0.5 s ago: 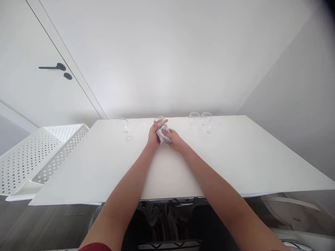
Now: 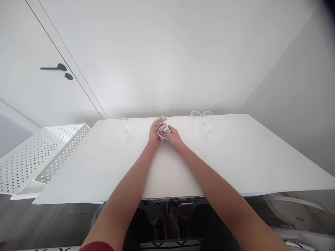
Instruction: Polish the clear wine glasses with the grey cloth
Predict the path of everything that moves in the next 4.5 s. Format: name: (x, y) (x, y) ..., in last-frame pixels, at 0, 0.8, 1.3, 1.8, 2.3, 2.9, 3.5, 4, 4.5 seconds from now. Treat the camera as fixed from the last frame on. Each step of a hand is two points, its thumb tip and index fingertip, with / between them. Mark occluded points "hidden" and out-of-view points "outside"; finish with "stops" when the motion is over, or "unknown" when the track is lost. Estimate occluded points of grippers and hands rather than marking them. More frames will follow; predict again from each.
grey cloth: (164, 132) (167, 132) (172, 130) (174, 128) (172, 130) (177, 129) (172, 128) (162, 141) (163, 140)
left hand: (157, 120)/(163, 120) (154, 120)/(160, 119) (161, 123)/(157, 116) (162, 124)/(156, 116) (164, 125)/(161, 117) (162, 122)/(162, 118) (160, 121)/(157, 116) (166, 124)/(164, 118) (169, 126)/(168, 120)
right hand: (161, 131)/(162, 131) (169, 124)/(168, 128) (170, 123)/(169, 125) (180, 119)/(171, 122) (174, 121)/(171, 125) (173, 123)/(176, 127) (168, 130)/(168, 130) (164, 144)/(163, 144) (166, 142)/(162, 141)

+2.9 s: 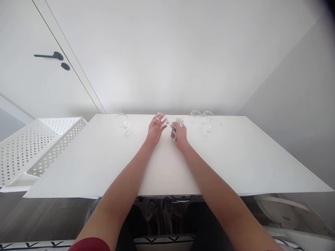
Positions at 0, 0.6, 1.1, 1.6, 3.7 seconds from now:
clear wine glass: (163, 121) (158, 122) (163, 124) (166, 124) (196, 121)
grey cloth: (176, 128) (172, 126) (161, 138) (162, 138) (123, 130)
left hand: (162, 120)/(162, 115) (160, 119)/(157, 113) (166, 122)/(164, 115) (169, 123)/(168, 117) (146, 119)/(150, 121)
right hand: (173, 121)/(176, 126) (168, 128)/(168, 127) (163, 142)/(161, 142) (164, 140)/(160, 139) (127, 133)/(119, 119)

